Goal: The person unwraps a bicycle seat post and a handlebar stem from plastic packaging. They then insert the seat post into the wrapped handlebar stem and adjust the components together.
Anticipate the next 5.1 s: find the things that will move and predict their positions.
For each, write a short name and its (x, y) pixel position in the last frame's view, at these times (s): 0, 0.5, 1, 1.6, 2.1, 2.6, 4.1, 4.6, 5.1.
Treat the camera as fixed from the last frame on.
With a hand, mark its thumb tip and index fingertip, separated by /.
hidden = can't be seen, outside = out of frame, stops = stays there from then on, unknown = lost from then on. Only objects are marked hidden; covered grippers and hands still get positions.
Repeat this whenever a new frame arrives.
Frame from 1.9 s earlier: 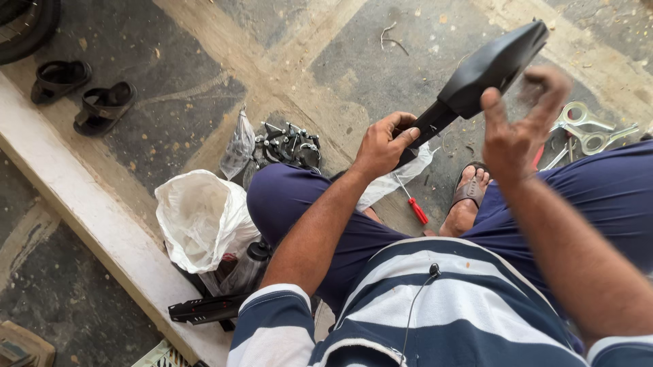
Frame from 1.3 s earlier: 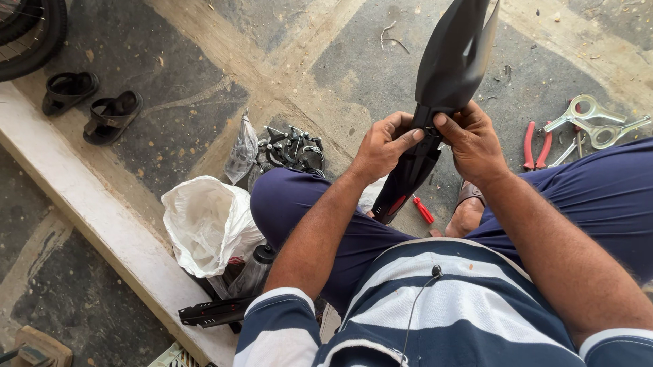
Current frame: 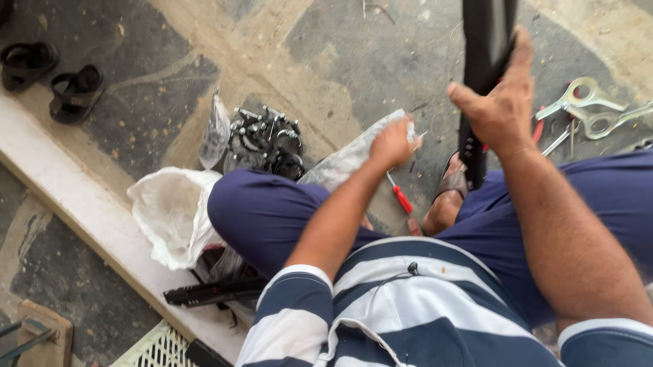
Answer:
black plastic mudguard with red stripe: (488, 51) (413, 33) (418, 40) (505, 139) (637, 19) (555, 123) (487, 143) (503, 130) (505, 127)
long clear plastic sleeve: (352, 158) (354, 127) (200, 153) (259, 232) (193, 94) (228, 56) (367, 158) (368, 158) (344, 162)
left hand: (420, 139)/(411, 115) (392, 106)/(380, 117) (265, 48)/(260, 33) (290, 99)/(274, 53) (142, 33)/(163, 31) (337, 63)/(320, 18) (371, 81)/(377, 38) (366, 80)/(364, 70) (379, 81)/(377, 80)
right hand: (452, 90)/(516, 31) (428, 98)/(462, 28) (428, 131)/(474, 54) (581, 233)/(620, 148) (617, 171)/outside (610, 212)/(647, 158) (567, 204)/(540, 148) (563, 198)/(560, 131) (534, 193)/(577, 110)

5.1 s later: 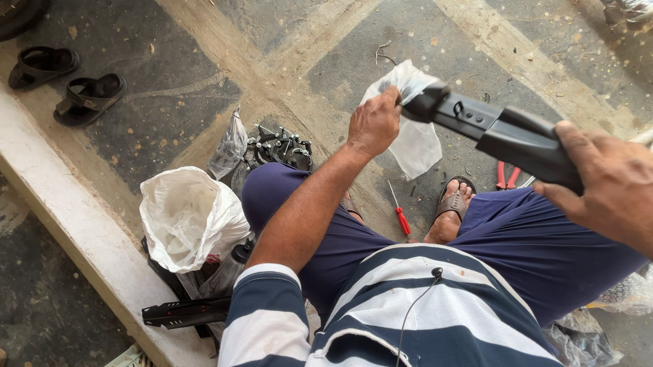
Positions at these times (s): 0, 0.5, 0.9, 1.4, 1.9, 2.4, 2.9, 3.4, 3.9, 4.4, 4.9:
black plastic mudguard with red stripe: (510, 136) (487, 138) (465, 140) (414, 95) (368, 116) (339, 102) (348, 96) (347, 103) (335, 108) (343, 102) (355, 126)
long clear plastic sleeve: (410, 127) (379, 100) (371, 102) (380, 48) (359, 39) (322, 55) (353, 51) (356, 87) (338, 93) (348, 90) (358, 115)
left hand: (400, 105)/(398, 105) (417, 115)/(416, 114) (431, 127)/(430, 123) (432, 147)/(424, 134) (339, 124)/(366, 122) (322, 132)/(339, 120) (336, 134)/(339, 119) (326, 159)/(337, 158) (284, 82)/(295, 88) (349, 106)/(350, 94) (363, 112)/(363, 101)
right hand: (535, 187)/(563, 122) (501, 181)/(523, 119) (457, 176)/(480, 119) (416, 164)/(460, 103) (377, 180)/(409, 116) (368, 217)/(359, 197) (387, 177)/(371, 183) (364, 219)/(358, 207) (365, 232)/(355, 217) (366, 236)/(359, 219) (351, 103)/(339, 100)

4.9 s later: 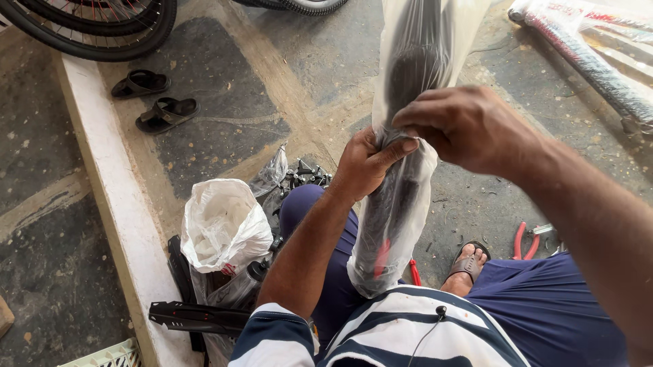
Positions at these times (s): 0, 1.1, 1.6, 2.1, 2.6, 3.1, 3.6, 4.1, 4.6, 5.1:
black plastic mudguard with red stripe: (402, 153) (336, 173) (241, 256) (172, 317) hidden hidden hidden hidden hidden hidden
long clear plastic sleeve: (406, 145) (339, 177) (243, 261) (173, 323) hidden hidden hidden hidden hidden hidden
red-handled screwdriver: (414, 271) (414, 271) (414, 271) (414, 271) (407, 286) (404, 239) (583, 224) (509, 315) (525, 316) (525, 316)
plastic-wrapped handlebar with stem: hidden hidden hidden hidden hidden hidden hidden (629, 297) (629, 297) outside
left hand: (409, 145)/(410, 140) (310, 121)/(314, 111) unknown
right hand: (405, 131)/(396, 127) (372, 265)/(365, 254) (413, 240)/(415, 234) (419, 235)/(425, 225) (409, 292)/(394, 280) (397, 248)/(400, 254) (578, 238)/(582, 233) (484, 314)/(501, 323) (523, 297)/(544, 295) (598, 312)/(628, 313)

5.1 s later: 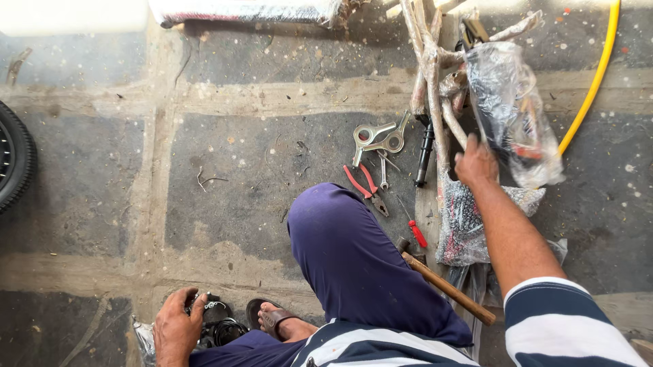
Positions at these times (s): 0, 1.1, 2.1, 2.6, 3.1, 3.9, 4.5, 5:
plastic-wrapped handlebar with stem: (433, 66) (454, 131) (282, 95) (228, 206) (272, 194) (274, 195) (281, 210) (228, 186)
left hand: (203, 295)/(193, 289) (205, 303)/(194, 294) (319, 232)/(281, 190) (242, 287)/(251, 265) (226, 248)/(211, 253) (224, 248)/(210, 249) (215, 257)/(207, 261) (219, 264)/(210, 273)
right hand: (459, 155)/(475, 135) (555, 210)/(555, 201) (349, 224)/(339, 208) (348, 134)/(320, 90) (365, 160)/(370, 148) (383, 178)/(385, 161) (391, 174)/(388, 151) (359, 133)/(362, 113)

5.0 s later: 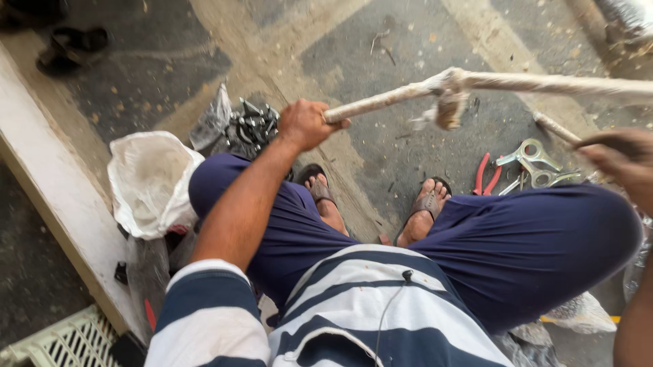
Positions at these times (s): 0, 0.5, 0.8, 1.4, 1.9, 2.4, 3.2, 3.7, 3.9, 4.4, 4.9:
plastic-wrapped handlebar with stem: (452, 82) (488, 164) (495, 204) (499, 118) (501, 112) (526, 112) (529, 107) (529, 109) (535, 115) (547, 115) (547, 116)
left hand: (351, 127)/(328, 126) (363, 153)/(352, 154) (375, 189)/(366, 187) (348, 101)/(341, 72) (349, 91)/(337, 77) (336, 85)/(345, 87) (330, 78)/(336, 79) (332, 79)/(341, 77) (332, 91)/(340, 95) (318, 143)/(321, 138) (321, 140)/(319, 140)
right hand: (575, 150)/(584, 139) (466, 172)/(466, 156) (469, 205)/(477, 188) (547, 114)/(514, 125) (534, 106)/(502, 121) (555, 114)/(534, 115) (555, 109)/(538, 109) (552, 109)/(534, 110) (561, 116)/(542, 116) (566, 121)/(540, 114) (559, 126)/(542, 112)

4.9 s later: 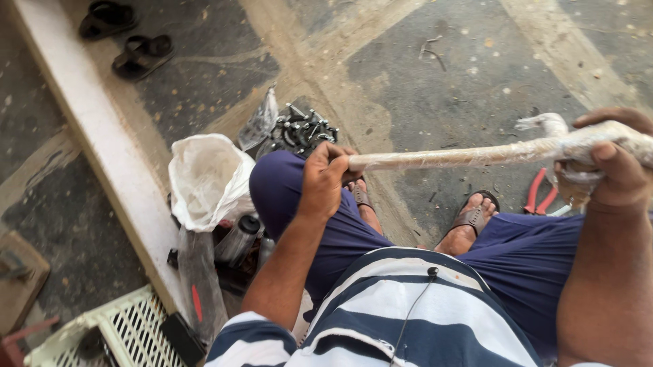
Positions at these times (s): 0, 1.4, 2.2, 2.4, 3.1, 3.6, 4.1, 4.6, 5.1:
plastic-wrapped handlebar with stem: (587, 143) (581, 147) (563, 142) (540, 165) (529, 150) (544, 155) (582, 160) (576, 150) (560, 144)
left hand: (346, 157)/(344, 157) (338, 161)/(331, 150) (334, 124)/(323, 125) (338, 96)/(330, 94) (311, 108)/(324, 100) (332, 126)/(341, 133) (335, 152)/(345, 150) (340, 142)/(346, 141) (337, 132)/(340, 133)
right hand: (601, 154)/(584, 137) (590, 155)/(578, 142) (551, 148)/(556, 130) (522, 176)/(543, 157) (559, 147)/(538, 147) (561, 158)/(551, 148) (598, 164)/(578, 151) (612, 149)/(593, 141) (580, 151)/(567, 145)

